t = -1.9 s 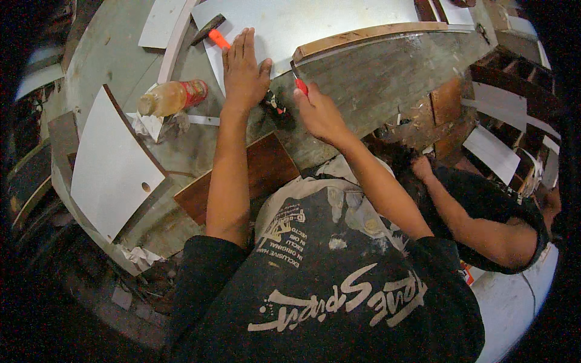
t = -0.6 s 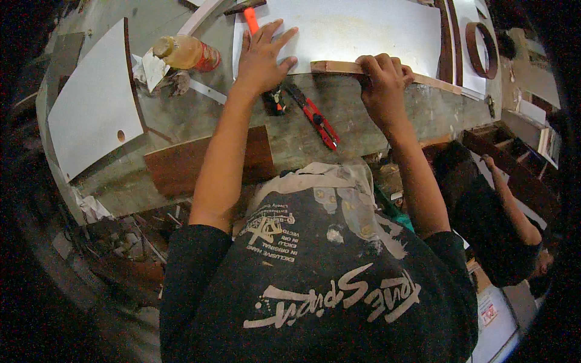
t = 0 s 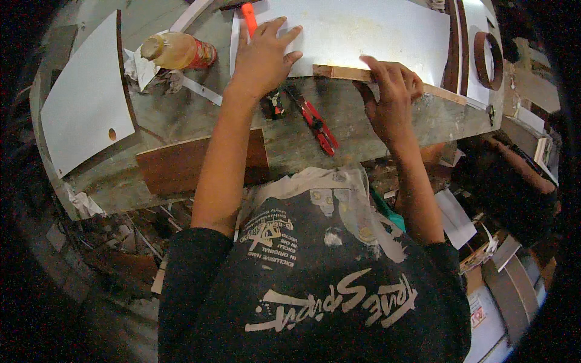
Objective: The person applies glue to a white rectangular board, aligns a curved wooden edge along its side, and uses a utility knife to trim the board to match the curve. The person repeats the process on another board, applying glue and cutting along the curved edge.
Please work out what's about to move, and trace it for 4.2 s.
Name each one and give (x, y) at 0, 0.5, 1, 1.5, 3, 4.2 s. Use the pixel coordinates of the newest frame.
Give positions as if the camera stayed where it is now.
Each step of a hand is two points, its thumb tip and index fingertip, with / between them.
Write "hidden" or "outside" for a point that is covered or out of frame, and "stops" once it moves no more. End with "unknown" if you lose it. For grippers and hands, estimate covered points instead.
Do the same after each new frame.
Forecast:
red utility knife: (315, 123) (315, 123) (301, 131) (312, 124) (320, 111) hidden
left hand: (293, 54)/(299, 26) (268, 75)/(269, 44) (273, 65)/(275, 40) (283, 63)/(290, 35) (289, 61)/(292, 35) (271, 63)/(272, 39)
right hand: (360, 86)/(364, 55) (315, 132)/(340, 98) (301, 143)/(314, 136) (306, 142)/(320, 129) (315, 145)/(318, 97) (340, 75)/(340, 50)

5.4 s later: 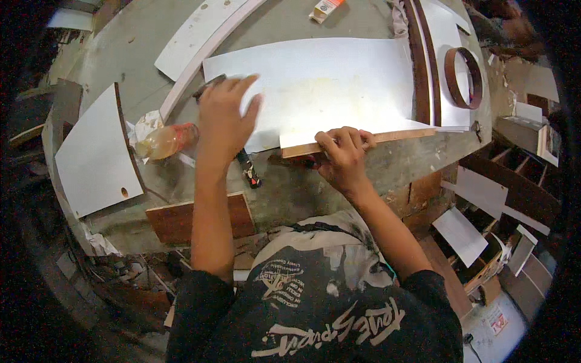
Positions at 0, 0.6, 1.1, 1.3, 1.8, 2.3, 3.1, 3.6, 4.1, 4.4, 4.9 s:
red utility knife: (308, 163) (308, 163) (308, 163) (308, 163) (308, 163) (308, 163) (303, 168) (293, 178) (298, 176) (299, 174) (297, 170)
brown and white board with white edge: (359, 136) (353, 136) (348, 133) (349, 128) (345, 124) (350, 142) stops
left hand: (259, 110)/(256, 88) (319, 73)/(326, 50) (321, 66)/(325, 49) (299, 69)/(300, 47) (293, 75)/(295, 47) (292, 74)/(293, 48) (294, 71)/(295, 48) (286, 83)/(285, 54) (287, 74)/(285, 46) (289, 74)/(284, 44) (293, 77)/(287, 42)
right hand: (325, 151)/(318, 137) (328, 158)/(322, 143) (325, 143)/(320, 126) (330, 134)/(327, 121) (332, 134)/(328, 117) (329, 160)/(339, 128) (290, 175)/(306, 178) (287, 178)/(290, 180) (293, 184)/(295, 197) (295, 180)/(301, 193) (295, 175)/(299, 192)

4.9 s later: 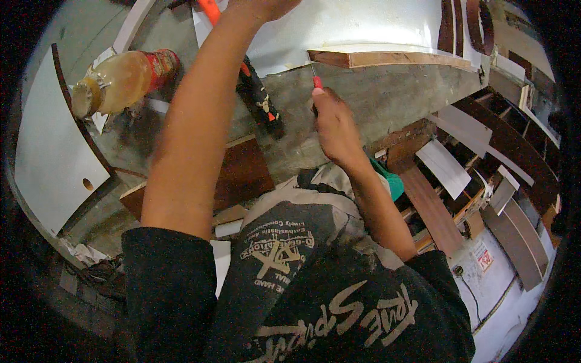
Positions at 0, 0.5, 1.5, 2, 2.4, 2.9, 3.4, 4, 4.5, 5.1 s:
red utility knife: (318, 83) (317, 86) (370, 24) (336, 43) (342, 40) (409, 40) (439, 49) (490, 50) (345, 37) (347, 39)
brown and white board with white edge: (390, 57) (390, 57) (378, 45) (382, 61) (386, 55) (380, 59) (388, 58) (386, 63) (376, 70) (377, 63)
left hand: outside outside (383, 66)/(276, 30) (391, 77)/(261, 52) (398, 70)/(274, 33) (372, 65)/(277, 43) (342, 77)/(265, 44) (334, 87)/(271, 42) (386, 86)/(270, 52) (410, 84)/(273, 37)
right hand: (318, 89)/(320, 111) (319, 91)/(317, 115) (380, 28)/(372, 35) (344, 39)/(355, 50) (347, 36)/(363, 46) (412, 39)/(419, 46) (442, 48)/(448, 57) (491, 52)/(489, 60) (351, 35)/(361, 47) (353, 35)/(371, 46)

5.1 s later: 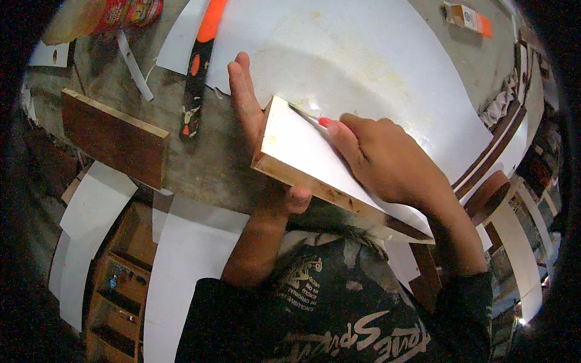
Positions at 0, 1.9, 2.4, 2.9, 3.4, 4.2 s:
red utility knife: (325, 123) (269, 118) (253, 163) (246, 183) stops
brown and white board with white edge: (331, 172) (374, 166) (374, 166) (371, 168) (346, 196) (384, 209)
left hand: (318, 241)/(231, 63) (306, 43)/(335, 13) (313, 38)/(345, 14) (307, 59)/(339, 11) (308, 52)/(339, 9) (311, 26)/outside
right hand: (334, 124)/(350, 147) (261, 125)/(249, 135) (240, 166)/(258, 170) (299, 138)/(349, 144) (288, 207)/(336, 206) (458, 303)/(470, 258)

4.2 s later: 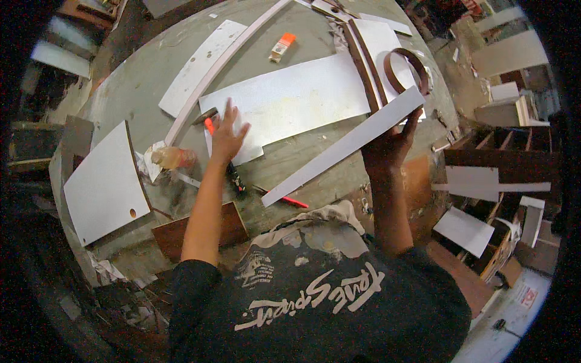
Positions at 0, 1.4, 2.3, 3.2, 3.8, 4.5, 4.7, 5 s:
brown and white board with white edge: (345, 145) (432, 200) (427, 188) (425, 186) (428, 181) (414, 179) (402, 168) (381, 164)
left hand: (248, 122)/(231, 99) (377, 225)/(405, 211) (389, 231)/(412, 180) (398, 230)/(416, 185) (411, 209)/(432, 183) (408, 198)/(415, 149) (397, 183)/(393, 141) (354, 158)/(333, 137)
right hand: (420, 114)/(386, 100) (474, 171)/(474, 172) (481, 160)/(481, 159) (484, 158)/(484, 157) (465, 161)/(465, 160) (446, 155)/(442, 157) (435, 152)/(427, 150) (427, 163)/(408, 152)

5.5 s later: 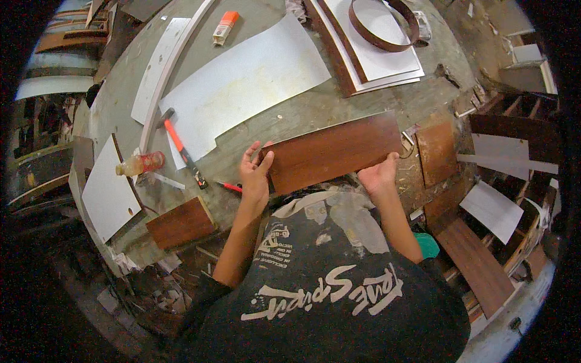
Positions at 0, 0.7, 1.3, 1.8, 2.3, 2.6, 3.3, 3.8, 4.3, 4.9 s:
brown and white board with white edge: (331, 152) (332, 146) (318, 150) stops
brown board with bare wood edge: (181, 223) (181, 223) (190, 222) (184, 222) (179, 221) (182, 224) (178, 222) (158, 207) (171, 139) (227, 95)
left hand: (269, 151)/(259, 142) (230, 171)/(215, 171) (175, 219)/(148, 217) (161, 223)/(152, 231) (186, 240)/(157, 212) (182, 241)/(159, 209) (169, 247)/(155, 211) (164, 237)/(125, 205) (192, 139)/(149, 128) (154, 140)/(159, 106)
right hand: (397, 149)/(372, 134) (379, 138)/(377, 159) (279, 186)/(277, 183) (214, 225)/(216, 191) (204, 210)/(186, 198) (202, 210)/(184, 198) (205, 224)/(184, 197) (187, 185)/(200, 142) (267, 31)/(297, 31) (342, 31)/(356, 29)

